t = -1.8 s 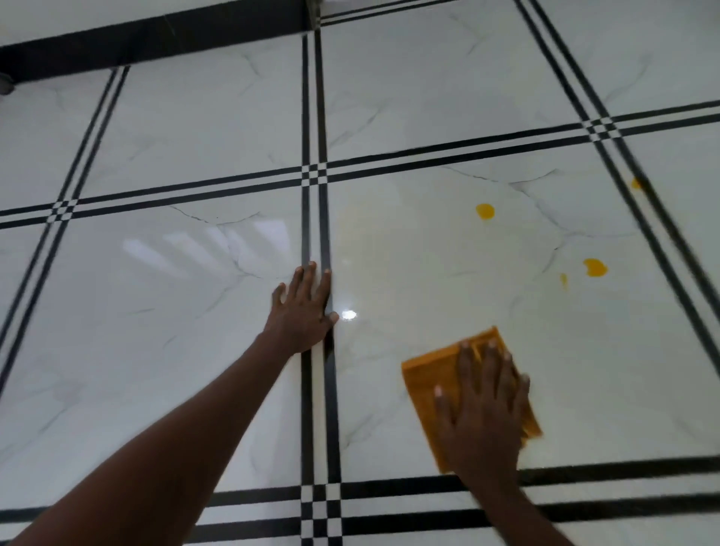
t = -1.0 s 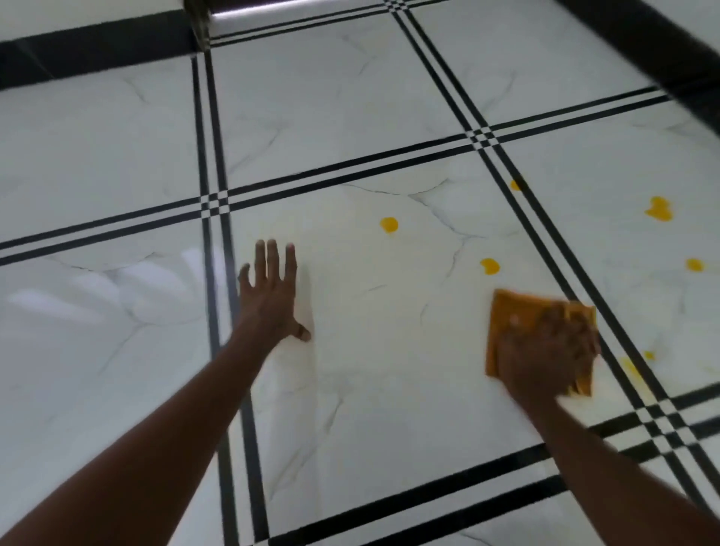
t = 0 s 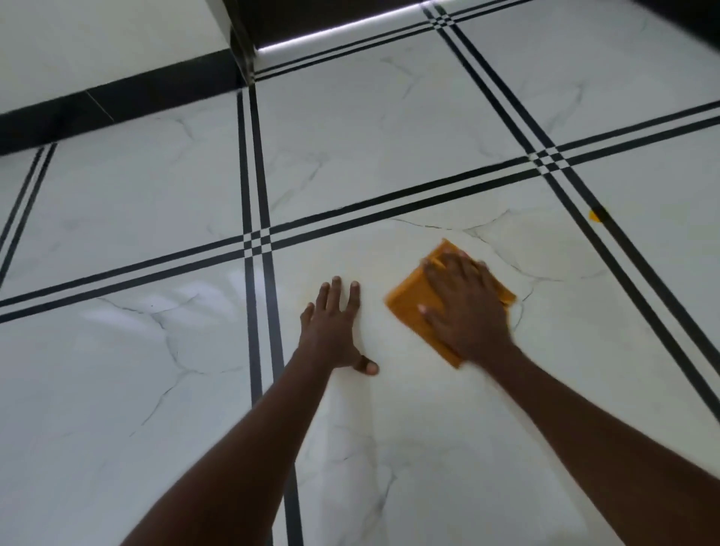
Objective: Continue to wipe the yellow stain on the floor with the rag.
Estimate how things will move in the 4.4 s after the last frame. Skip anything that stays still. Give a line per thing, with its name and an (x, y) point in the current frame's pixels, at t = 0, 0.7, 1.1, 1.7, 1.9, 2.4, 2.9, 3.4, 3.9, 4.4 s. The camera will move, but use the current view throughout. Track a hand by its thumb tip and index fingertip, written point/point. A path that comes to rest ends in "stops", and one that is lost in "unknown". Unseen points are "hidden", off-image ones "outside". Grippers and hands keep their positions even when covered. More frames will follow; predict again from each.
orange cleaning rag: (450, 302) (566, 379) (596, 496) outside (697, 418) (715, 456) (698, 418) outside (694, 338) (582, 299)
left hand: (376, 366)/(352, 280) (379, 369)/(354, 280) (373, 371)/(352, 279) (547, 464)/(538, 344) (548, 462)/(539, 342) (545, 463)/(539, 343) (540, 424)/(527, 339) (541, 347)/(510, 310) (535, 320)/(512, 292) (491, 296)/(494, 209)
right hand: (427, 305)/(435, 266) (533, 386)/(530, 331) (552, 497)/(572, 425) (686, 511)/outside (665, 404)/(701, 363) (681, 437)/outside (664, 397)/(705, 364) outside (663, 344)/(682, 321) (551, 318)/(568, 279)

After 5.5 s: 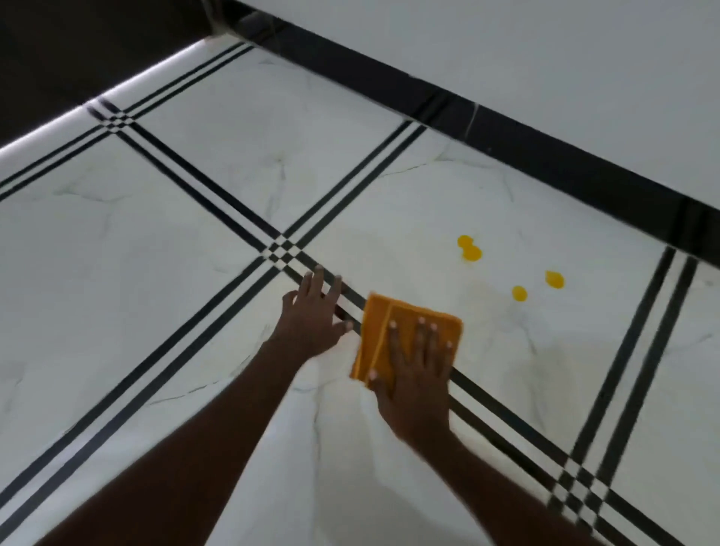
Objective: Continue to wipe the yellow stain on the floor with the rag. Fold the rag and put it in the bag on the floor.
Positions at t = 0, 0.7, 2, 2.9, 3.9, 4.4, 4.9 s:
orange cleaning rag: (406, 344) (442, 291) (492, 290) (508, 327) hidden hidden hidden
left hand: (350, 319)/(334, 271) (387, 313)/(365, 247) (370, 315)/(362, 254) (311, 323)/(305, 274) unknown
right hand: (371, 369)/(394, 325) (410, 302)/(434, 268) (468, 306)/(486, 275) (460, 332)/(507, 312) unknown

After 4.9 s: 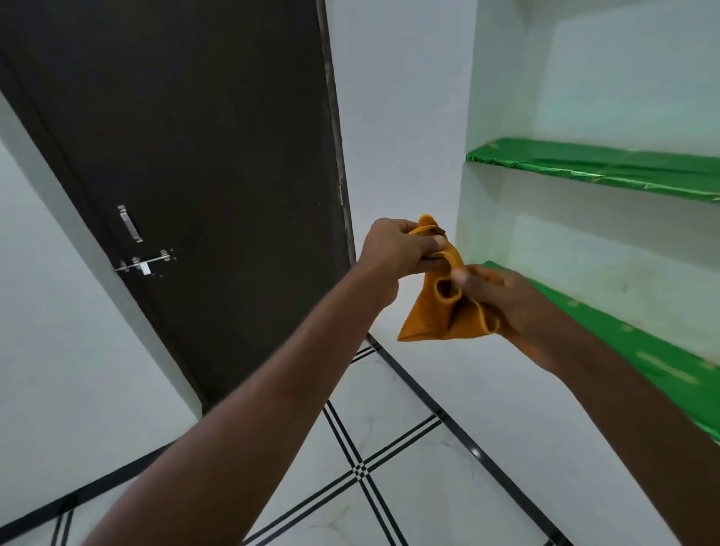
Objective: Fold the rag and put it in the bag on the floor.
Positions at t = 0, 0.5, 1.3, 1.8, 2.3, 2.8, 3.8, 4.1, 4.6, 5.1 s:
orange cleaning rag: (447, 290) (496, 312) (461, 399) (381, 376) (434, 331) (507, 343) (405, 373) (520, 356) (578, 340) (520, 341)
left hand: (443, 243)/(429, 238) (500, 307)/(479, 259) (447, 305)/(470, 300) (366, 275)/(393, 299) (429, 238)/(424, 258) (523, 243)/(499, 244) (454, 276)/(479, 273) (484, 220)/(499, 212) (450, 268)/(435, 242) (328, 204)/(328, 223)
right hand: (445, 270)/(437, 285) (511, 285)/(493, 294) (479, 229)/(464, 259) (367, 333)/(396, 317) (465, 236)/(461, 232) (553, 244)/(538, 257) (532, 375)/(529, 338) (536, 387)/(536, 337) outside outside

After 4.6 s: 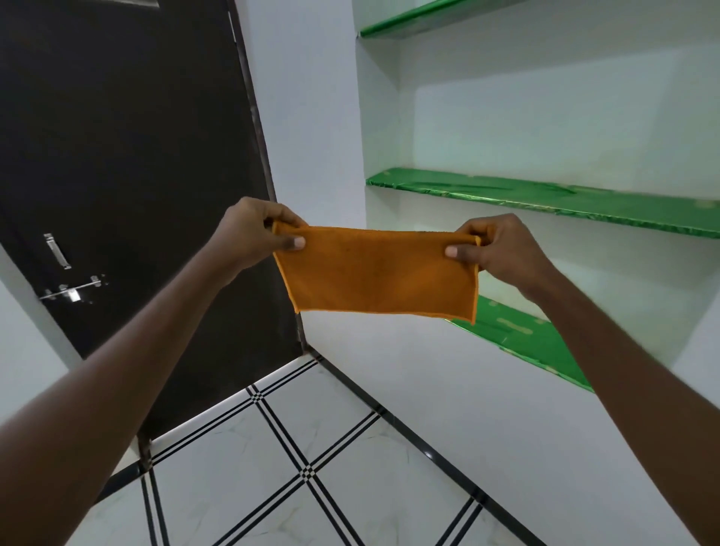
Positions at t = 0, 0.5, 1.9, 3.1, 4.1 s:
orange cleaning rag: (379, 271) (334, 265) hidden hidden hidden
left hand: (306, 236)/(301, 224) (228, 199)/(232, 212) unknown
right hand: (446, 251)/(450, 247) (412, 203)/(428, 206) unknown

